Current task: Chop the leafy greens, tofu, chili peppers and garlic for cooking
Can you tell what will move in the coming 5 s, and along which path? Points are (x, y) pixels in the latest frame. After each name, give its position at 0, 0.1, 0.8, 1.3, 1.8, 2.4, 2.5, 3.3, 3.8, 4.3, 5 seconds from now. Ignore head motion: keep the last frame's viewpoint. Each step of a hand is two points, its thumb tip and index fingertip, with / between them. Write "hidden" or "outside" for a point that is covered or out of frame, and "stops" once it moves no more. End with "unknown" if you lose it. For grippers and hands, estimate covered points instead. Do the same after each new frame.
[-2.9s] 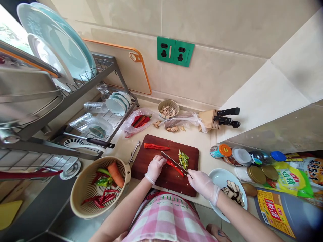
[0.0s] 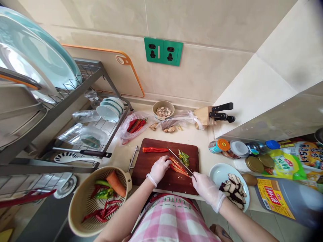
black-handled cleaver: (183, 164) (182, 165) (182, 165) (184, 165) (182, 167) (181, 164) (182, 166) (175, 164) (177, 166) stops
left hand: (169, 165)/(172, 163) (169, 165)/(172, 163) (169, 164)/(170, 162) (168, 163)/(167, 160) (168, 162)/(167, 161) (166, 163)/(167, 163) (166, 164)/(167, 163) (167, 163)/(167, 162) (165, 169)/(167, 168) stops
right hand: (193, 177)/(194, 181) (193, 177)/(193, 182) (191, 177)/(192, 181) (193, 177)/(194, 182) (194, 178)/(195, 183) (191, 175)/(192, 179) (192, 175)/(193, 179) (186, 176)/(186, 179) (189, 177)/(189, 180) (190, 178)/(189, 181) (186, 178)/(186, 182)

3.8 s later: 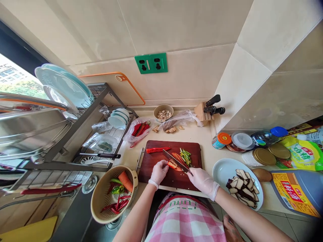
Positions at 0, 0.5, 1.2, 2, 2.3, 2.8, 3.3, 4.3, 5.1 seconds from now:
black-handled cleaver: (178, 163) (177, 164) (176, 164) (176, 164) (173, 167) (170, 163) (174, 166) (172, 166) (185, 148)
pale chili core scrap: hidden hidden hidden hidden hidden hidden (170, 172) (173, 172) (162, 186)
left hand: (167, 166)/(169, 165) (167, 166)/(169, 165) (167, 167)/(168, 166) (166, 170)/(168, 170) (166, 170)/(168, 170) (166, 171)/(167, 167) (168, 171)/(168, 169) (170, 170)/(169, 172) (158, 186)/(159, 190)
right hand: (189, 172)/(190, 176) (190, 173)/(191, 177) (186, 174)/(188, 178) (185, 175)/(186, 178) (183, 175)/(185, 178) (179, 173)/(180, 176) (182, 176)/(183, 180) (183, 176)/(185, 180) (187, 157)/(192, 161)

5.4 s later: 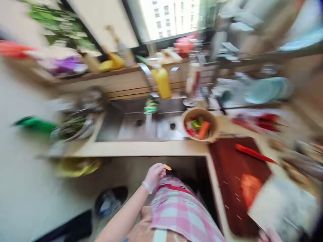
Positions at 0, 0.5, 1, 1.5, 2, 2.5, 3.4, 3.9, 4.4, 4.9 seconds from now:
black-handled cleaver: (266, 198) (260, 210) (254, 224) (271, 238) (244, 211) (245, 222) (238, 212) (240, 207) (239, 189) (226, 182)
red chili pepper: (250, 189) (250, 189) (250, 189) (236, 184) (239, 185) (228, 182) (230, 180) (233, 178) (238, 173) (236, 173)
pale chili core scrap: (167, 167) (61, 181) hidden hidden hidden hidden hidden hidden hidden hidden
left hand: (160, 167)/(160, 169) (57, 186)/(62, 183) (133, 173)/(134, 170) (219, 174)/(243, 183) (222, 180)/(243, 182) (222, 179)/(227, 181) (227, 175)/(230, 178) (224, 170)/(224, 171) (237, 160)/(245, 156) (247, 159)/(250, 164)

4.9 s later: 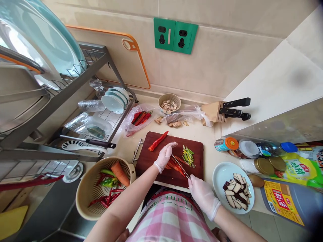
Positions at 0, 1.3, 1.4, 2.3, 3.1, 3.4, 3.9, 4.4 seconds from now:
black-handled cleaver: (182, 168) (182, 166) (182, 166) (177, 164) (173, 166) (174, 167) (175, 169) (200, 170)
left hand: (171, 146)/(175, 143) (171, 145)/(177, 142) (172, 145)/(178, 142) (164, 146)/(170, 141) (152, 151)/(149, 141) (159, 148)/(160, 140) (160, 152)/(162, 142) (173, 171)/(184, 160)
right hand: (189, 178)/(189, 182) (189, 175)/(190, 179) (190, 175)/(191, 179) (188, 175)/(189, 180) (186, 179)/(187, 184) (183, 176)/(185, 181) (185, 180)/(186, 184) (204, 184)/(204, 193)

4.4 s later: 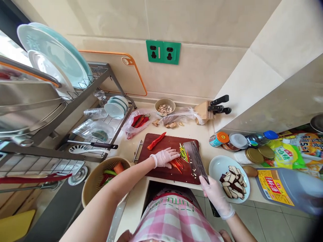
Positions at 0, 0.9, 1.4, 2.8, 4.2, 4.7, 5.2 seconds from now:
black-handled cleaver: (196, 163) (180, 158) (184, 161) (182, 156) (190, 165) (181, 163) (176, 161)
red chili pepper: (176, 163) (175, 162) (174, 161) (173, 160) (184, 155) stops
red chili pepper: (156, 141) (156, 141) (156, 141) (156, 141) (165, 153) (167, 165) (170, 165)
left hand: (172, 168)/(181, 157) (175, 165)/(176, 162) (175, 168)/(174, 158) (172, 164)/(173, 154) (155, 155)/(159, 151) (160, 159)/(161, 154) (162, 158)/(163, 157)
right hand: (200, 176)/(201, 185) (187, 171)/(187, 175) (192, 173)/(191, 178) (188, 167)/(187, 173) (198, 176)/(197, 181) (191, 173)/(191, 177) (185, 170)/(185, 175)

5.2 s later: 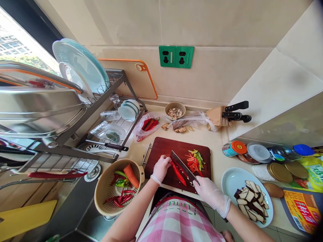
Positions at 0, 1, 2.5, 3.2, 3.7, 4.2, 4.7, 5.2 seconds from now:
black-handled cleaver: (185, 169) (174, 158) (175, 162) (175, 157) (179, 165) (171, 156) (172, 155) (174, 156)
red chili pepper: (178, 173) (173, 173) (175, 171) (176, 175) (179, 173) (173, 167) (175, 168) (177, 171)
right hand: (194, 180)/(195, 185) (183, 170)/(183, 174) (182, 175)/(183, 180) (181, 170)/(182, 173) (189, 176)/(189, 181) (180, 169)/(181, 173) (179, 168)/(180, 171) (183, 168)/(184, 171)

